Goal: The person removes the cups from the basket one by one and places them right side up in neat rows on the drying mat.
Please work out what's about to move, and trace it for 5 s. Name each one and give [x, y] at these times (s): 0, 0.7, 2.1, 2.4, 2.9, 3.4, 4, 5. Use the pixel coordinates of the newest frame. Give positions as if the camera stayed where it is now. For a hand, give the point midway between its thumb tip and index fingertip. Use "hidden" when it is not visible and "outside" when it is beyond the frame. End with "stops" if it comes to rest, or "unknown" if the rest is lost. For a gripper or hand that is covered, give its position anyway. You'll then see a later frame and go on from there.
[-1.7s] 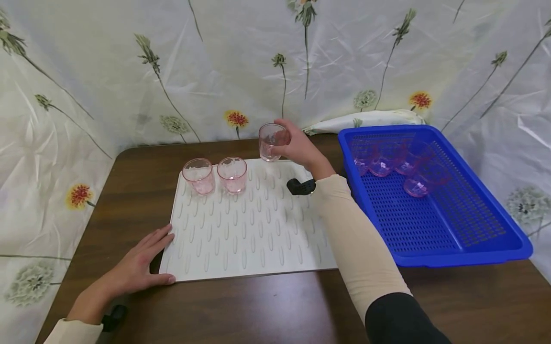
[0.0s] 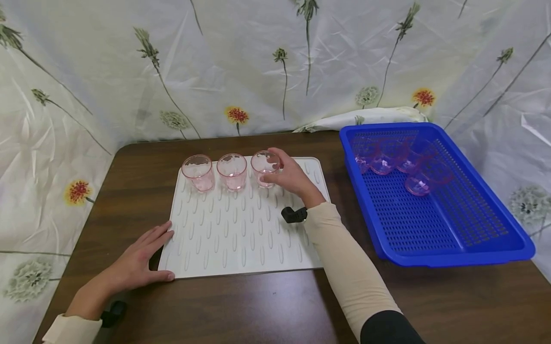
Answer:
clear pink cup: [427, 177] [427, 177] [427, 177] [427, 177] [427, 177] [427, 177] [427, 175] [416, 180]
right hand: [275, 163] [276, 163] [293, 113] [325, 110] [418, 134] [442, 151] [437, 162] [421, 172]

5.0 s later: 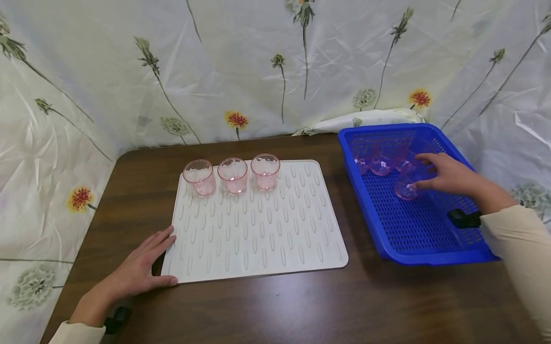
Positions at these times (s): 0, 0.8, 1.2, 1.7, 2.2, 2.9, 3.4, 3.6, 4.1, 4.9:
clear pink cup: [414, 180] [413, 179] [410, 178] [410, 177] [412, 166] [402, 133] [337, 115] [312, 106] [292, 126] [296, 150]
right hand: [419, 172] [415, 174] [413, 175] [414, 174] [416, 161] [407, 129] [342, 109] [321, 101] [303, 123] [308, 145]

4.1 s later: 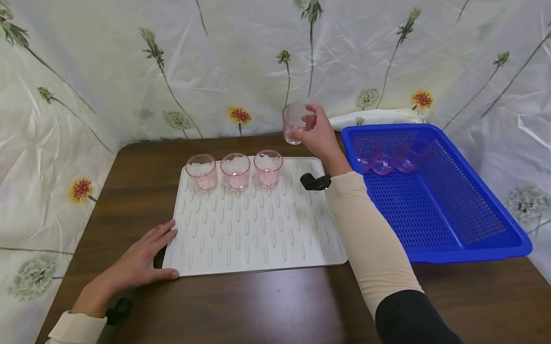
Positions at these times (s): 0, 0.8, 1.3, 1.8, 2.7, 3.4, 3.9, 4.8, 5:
clear pink cup: [297, 123] [300, 147] [301, 155] [301, 163] stops
right hand: [308, 121] [311, 143] [312, 152] [312, 158] [310, 163] [313, 158] [315, 154] [331, 119] [353, 120]

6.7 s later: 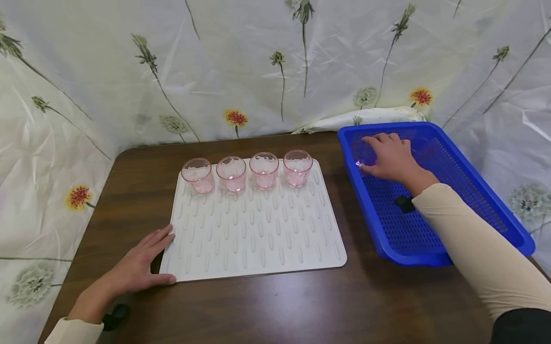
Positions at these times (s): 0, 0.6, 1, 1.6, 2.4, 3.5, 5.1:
clear pink cup: [364, 154] [366, 157] [377, 175] [378, 179] [377, 178] [373, 134] [233, 196]
right hand: [370, 153] [368, 156] [379, 171] [378, 175] [377, 174] [384, 130] [244, 194]

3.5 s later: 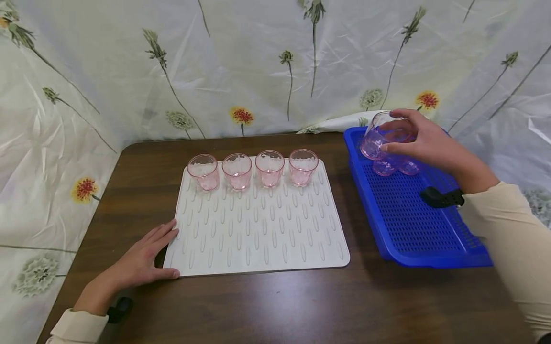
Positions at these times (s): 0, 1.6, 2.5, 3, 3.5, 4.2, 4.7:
clear pink cup: [381, 136] [240, 194] [218, 203] stops
right hand: [391, 133] [250, 192] [229, 198] [228, 201] [228, 202] [230, 200] [264, 184]

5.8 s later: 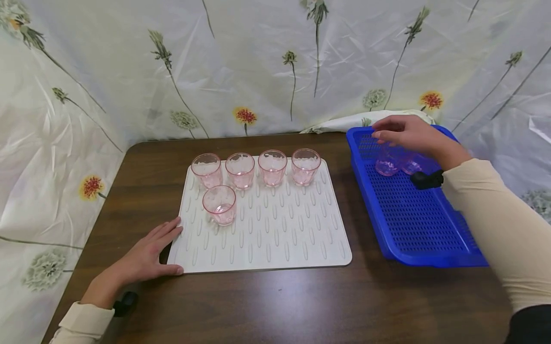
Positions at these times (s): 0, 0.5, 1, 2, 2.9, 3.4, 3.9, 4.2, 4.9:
clear pink cup: [391, 159] [391, 159] [391, 159] [380, 160] [375, 161] [376, 161] [376, 156] [383, 140] [327, 145]
right hand: [380, 134] [411, 135] [404, 135] [385, 153] [377, 155] [376, 155] [382, 149] [385, 133] [330, 139]

